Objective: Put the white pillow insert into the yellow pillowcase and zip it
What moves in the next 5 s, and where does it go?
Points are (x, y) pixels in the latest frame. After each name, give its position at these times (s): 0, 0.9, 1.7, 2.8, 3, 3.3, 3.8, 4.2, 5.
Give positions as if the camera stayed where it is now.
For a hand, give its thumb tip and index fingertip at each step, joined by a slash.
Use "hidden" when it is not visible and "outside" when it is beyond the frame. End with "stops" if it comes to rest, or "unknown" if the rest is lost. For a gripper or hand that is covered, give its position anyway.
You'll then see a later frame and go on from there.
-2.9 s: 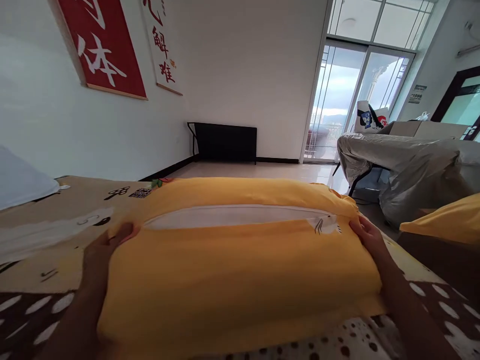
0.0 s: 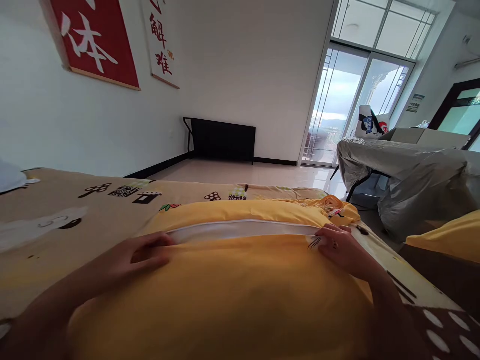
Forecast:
pillow in yellow pillowcase: (236, 272) (235, 269) (253, 197) (254, 208) (255, 208) (252, 208) (249, 207) (250, 204) (242, 200)
right hand: (325, 245)/(314, 243) (330, 241)/(317, 230) (331, 231)/(325, 226) (326, 237)/(331, 246) (329, 239)/(332, 250) (327, 242)/(330, 251) (336, 249)/(343, 261) (336, 248)/(344, 258) (338, 245)/(341, 257)

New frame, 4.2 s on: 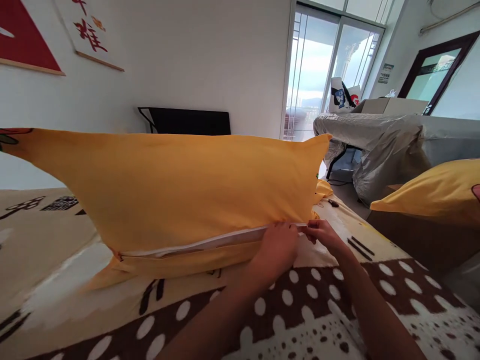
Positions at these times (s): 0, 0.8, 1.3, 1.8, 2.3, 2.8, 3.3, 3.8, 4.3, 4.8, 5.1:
pillow in yellow pillowcase: (203, 198) (196, 195) (193, 197) (192, 196) stops
left hand: (290, 241)/(296, 237) (300, 246)/(305, 236) (301, 242)/(301, 239) (298, 235)/(303, 237) (296, 234)/(298, 236) (294, 232)/(297, 233) (292, 236)/(294, 236) (290, 236)/(294, 234) (293, 233)/(294, 233) stops
right hand: (299, 228)/(308, 236) (301, 225)/(306, 235) (303, 229)/(305, 237) (301, 234)/(304, 242) (298, 236)/(301, 244) (292, 222)/(300, 236) (294, 222)/(303, 237) (295, 223)/(302, 235) (291, 221)/(298, 232) stops

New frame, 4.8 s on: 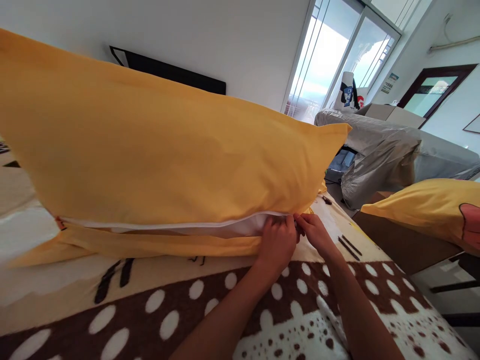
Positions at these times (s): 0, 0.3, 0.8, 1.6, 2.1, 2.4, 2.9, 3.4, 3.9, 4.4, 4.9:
left hand: (290, 227)/(289, 229) (290, 225)/(290, 224) (284, 224)/(287, 223) (289, 220)/(287, 224) (278, 222)/(277, 225) (282, 222)/(283, 223) (285, 221)/(283, 224) (278, 226)/(279, 228) (268, 222)/(268, 226) (262, 219)/(261, 225) (255, 219)/(255, 225)
right hand: (292, 212)/(298, 232) (294, 212)/(299, 229) (299, 213)/(306, 227) (296, 218)/(291, 220) (297, 219)/(295, 222) (299, 220)/(296, 222) (296, 218)/(292, 220) (287, 222)/(282, 222) (281, 221)/(280, 224) stops

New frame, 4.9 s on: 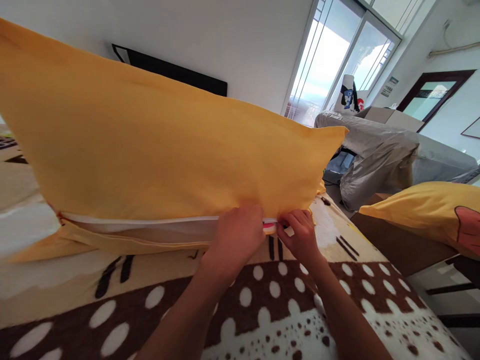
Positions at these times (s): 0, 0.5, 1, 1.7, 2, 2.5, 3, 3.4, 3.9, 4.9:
pillow in yellow pillowcase: (179, 162) (180, 162) (193, 170) (188, 174) (193, 174) stops
left hand: (255, 218)/(255, 224) (253, 218)/(253, 225) (257, 220)/(257, 219) (222, 242)/(226, 239) (219, 240)/(222, 231) (210, 235)/(216, 235) (197, 232)/(199, 238) (182, 240)/(195, 237) (182, 241)/(195, 236) (145, 233)/(151, 240)
right hand: (281, 222)/(280, 225) (282, 221)/(281, 224) (282, 220)/(280, 224) (226, 213)/(222, 220) (215, 218)/(213, 224) (221, 221)/(221, 229) (220, 229)/(217, 230) (210, 233)/(203, 235) (208, 235)/(200, 236) (205, 231)/(202, 229)

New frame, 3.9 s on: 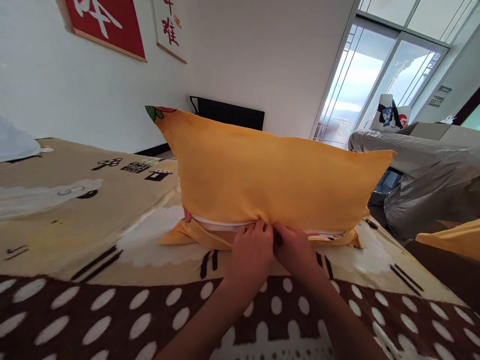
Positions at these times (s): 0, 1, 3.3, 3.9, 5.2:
left hand: (265, 239)/(269, 237) (244, 229)/(243, 236) unknown

